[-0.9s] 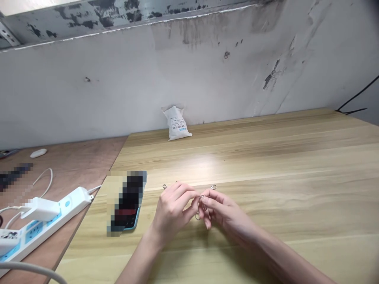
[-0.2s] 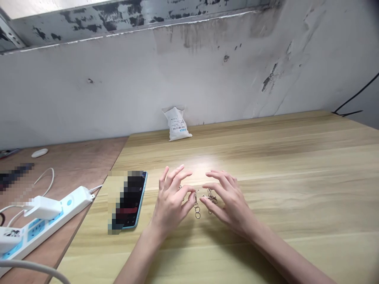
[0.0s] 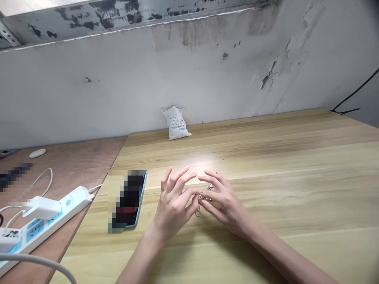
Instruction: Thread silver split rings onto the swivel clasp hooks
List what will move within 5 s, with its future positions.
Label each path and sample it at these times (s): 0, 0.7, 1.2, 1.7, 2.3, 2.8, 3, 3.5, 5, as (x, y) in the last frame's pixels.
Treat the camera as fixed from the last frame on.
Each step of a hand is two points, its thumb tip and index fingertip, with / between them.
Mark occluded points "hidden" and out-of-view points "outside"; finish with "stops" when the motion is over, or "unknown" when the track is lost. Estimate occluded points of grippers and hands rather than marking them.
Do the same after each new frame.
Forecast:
silver swivel clasp: (202, 196) (202, 197) (205, 198) (210, 190) hidden hidden hidden hidden hidden
silver split ring: (200, 195) (199, 195) (199, 204) (196, 204) (196, 204) (196, 204) (196, 204) hidden hidden
silver swivel clasp: hidden hidden hidden hidden (169, 188) (173, 186) (192, 196) (204, 195) (204, 192)
silver split ring: hidden hidden hidden hidden hidden hidden (190, 191) (201, 196) (202, 193)
left hand: (196, 192)/(198, 195) (196, 192)/(198, 196) (195, 201)/(197, 204) (191, 201)/(193, 206) (164, 191)/(173, 187) (172, 184)/(172, 190) (186, 189)/(189, 194) (198, 197)/(201, 200) (197, 196)/(201, 196)
right hand: (203, 198)/(199, 198) (206, 202)/(209, 206) (208, 203)/(201, 205) (213, 188)/(211, 190) (208, 201)/(204, 203) (208, 196)/(206, 202) (204, 200)/(198, 197) (204, 198)/(202, 212) (207, 195)/(201, 200)

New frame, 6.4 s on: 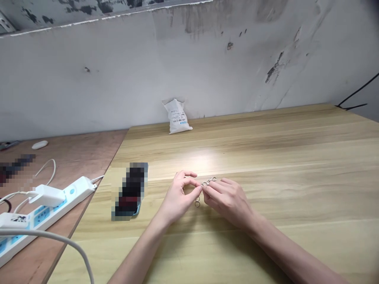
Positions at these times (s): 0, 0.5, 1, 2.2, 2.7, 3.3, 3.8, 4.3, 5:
silver swivel clasp: (204, 185) (203, 185) (200, 186) (201, 185) (200, 182) (201, 184) (197, 186) (211, 178) hidden
silver split ring: (201, 187) (200, 187) (197, 186) (198, 183) (195, 182) (198, 184) (193, 182) (194, 190) (195, 191)
left hand: (200, 186)/(201, 191) (198, 187)/(199, 192) (194, 187)/(195, 190) (194, 183)/(197, 186) (192, 183)/(194, 185) (194, 185)/(195, 189) (189, 181)/(191, 185) (187, 187)/(189, 193) (173, 180)/(178, 179)
right hand: (208, 189)/(208, 199) (207, 189)/(208, 198) (204, 186)/(205, 189) (205, 187)/(203, 191) (212, 177)/(209, 165) (206, 184)/(203, 187) (203, 187)/(200, 191) (216, 174)/(212, 175) (214, 183)/(208, 184)

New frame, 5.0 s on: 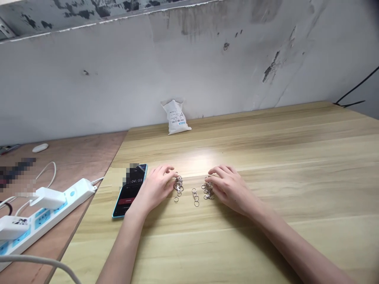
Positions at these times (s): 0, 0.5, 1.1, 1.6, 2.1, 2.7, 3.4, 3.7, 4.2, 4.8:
silver swivel clasp: hidden (177, 179) (176, 177) (176, 181) (177, 182) (189, 188) (200, 184) (200, 182) (199, 186) (201, 185)
silver split ring: hidden hidden hidden hidden hidden (190, 181) (196, 185) (196, 183) (195, 185) (199, 188)
left hand: (173, 181)/(178, 180) (175, 180)/(175, 184) (174, 180)/(177, 180) (172, 175)/(175, 177) (174, 181)/(177, 182) (187, 183)/(189, 186) (192, 186)/(195, 189) (192, 185)/(196, 187) (190, 183)/(192, 186) (197, 190)/(199, 193)
right hand: (213, 183)/(207, 184) (211, 185)/(205, 188) (210, 185)/(205, 189) (209, 186)/(203, 189) (207, 187)/(201, 190) (198, 190)/(193, 184) (204, 184)/(203, 193) (205, 183)/(201, 190) (203, 189)/(205, 197) (203, 187)/(200, 192)

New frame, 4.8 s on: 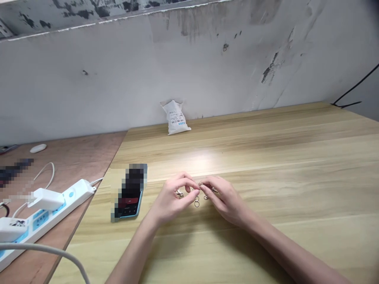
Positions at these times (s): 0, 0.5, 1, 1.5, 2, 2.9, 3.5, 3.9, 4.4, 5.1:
silver swivel clasp: (201, 185) (199, 185) (198, 183) (201, 187) (203, 183) (211, 184) hidden hidden hidden hidden
silver split ring: (198, 188) (196, 185) (193, 180) (198, 186) (196, 188) (193, 191) (193, 191) (193, 191) (193, 191) hidden
silver swivel clasp: (183, 181) (183, 181) (183, 181) (183, 181) (183, 181) (183, 181) (183, 181) (183, 180) (182, 177) (199, 191)
left hand: (196, 190)/(199, 193) (192, 185)/(194, 187) (189, 182)/(192, 183) (194, 186)/(197, 189) (192, 190)/(193, 193) (179, 178)/(183, 179) (177, 178)/(184, 173) (178, 177)/(182, 180) (178, 176)/(184, 177) (197, 191)/(199, 193)
right hand: (203, 187)/(199, 193) (203, 184)/(199, 184) (206, 189)/(206, 190) (204, 187)/(204, 190) (209, 182)/(204, 184) (216, 178)/(212, 183) (215, 179)/(210, 183) (214, 180)/(209, 183) (213, 180)/(207, 182) (202, 189)/(198, 190)

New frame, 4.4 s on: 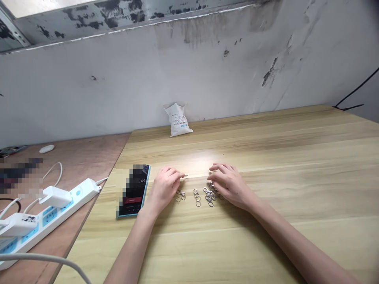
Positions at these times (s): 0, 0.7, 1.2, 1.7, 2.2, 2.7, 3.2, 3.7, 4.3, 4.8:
silver swivel clasp: (184, 176) (201, 189) (202, 192) (197, 186) (201, 187) (202, 185) (203, 190) (212, 181) hidden hidden
silver split ring: hidden (199, 189) (198, 193) (194, 184) (198, 185) (197, 186) (197, 191) (192, 183) stops
left hand: (180, 177)/(186, 178) (199, 190)/(201, 193) (197, 194)/(199, 200) (191, 185)/(194, 187) (194, 183)/(197, 187) (193, 186)/(197, 189) (195, 192)/(196, 196) (190, 185)/(191, 183) (185, 183)/(186, 179) (173, 181)/(174, 181)
right hand: (214, 180)/(209, 182) (203, 189)/(199, 190) (206, 190)/(199, 191) (207, 182)/(202, 173) (201, 190)/(197, 190) (210, 183)/(209, 186) (208, 190)/(200, 192) (218, 177)/(216, 179) (213, 183)/(209, 182) (212, 184)/(212, 190)

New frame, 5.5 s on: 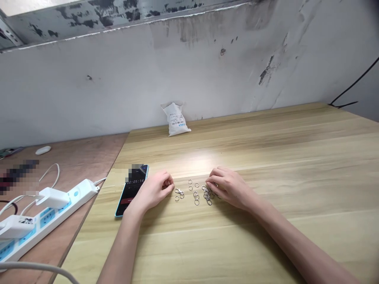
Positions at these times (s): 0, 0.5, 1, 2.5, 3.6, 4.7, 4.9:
silver swivel clasp: (172, 184) (191, 180) (199, 182) (199, 187) (200, 186) (205, 191) (205, 192)
silver split ring: (178, 184) (189, 180) (196, 183) (197, 188) (197, 186) (201, 192) (202, 193)
left hand: (173, 185)/(172, 189) (188, 179)/(191, 182) (196, 182)/(199, 185) (195, 187)/(198, 190) (194, 184)/(198, 187) (198, 189)/(201, 193) (198, 190)/(202, 194)
right hand: (210, 182)/(209, 187) (198, 189)/(191, 184) (202, 184)/(198, 192) (203, 187)/(202, 190) (202, 187)/(199, 189) (208, 195)/(207, 199) (209, 195)/(208, 200)

